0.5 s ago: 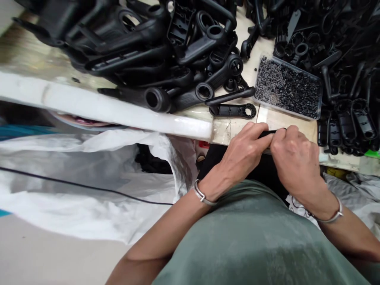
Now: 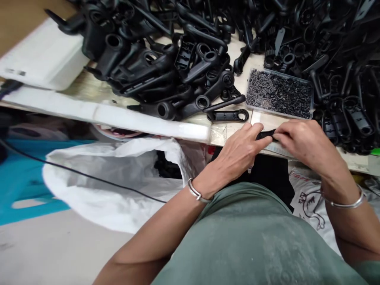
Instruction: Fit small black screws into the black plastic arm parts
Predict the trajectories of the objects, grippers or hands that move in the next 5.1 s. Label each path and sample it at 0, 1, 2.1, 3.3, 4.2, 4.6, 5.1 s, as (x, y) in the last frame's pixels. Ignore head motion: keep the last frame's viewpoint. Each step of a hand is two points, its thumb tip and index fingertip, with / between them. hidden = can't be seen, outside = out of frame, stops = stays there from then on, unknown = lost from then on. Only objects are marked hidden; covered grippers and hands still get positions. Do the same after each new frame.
black plastic arm part with ring end: hidden hidden (369, 115) (264, 124) (267, 133) (268, 135) (260, 130)
left hand: (258, 141)/(267, 143) (257, 143)/(276, 138) (239, 128)/(257, 100) (244, 137)/(255, 132) (252, 140)/(261, 140) (251, 140)/(259, 141) (248, 132)/(252, 132)
right hand: (280, 133)/(279, 140) (285, 134)/(284, 123) outside (286, 125)/(276, 112) (278, 135)/(275, 124) (278, 141)/(271, 129) (292, 118)/(288, 118)

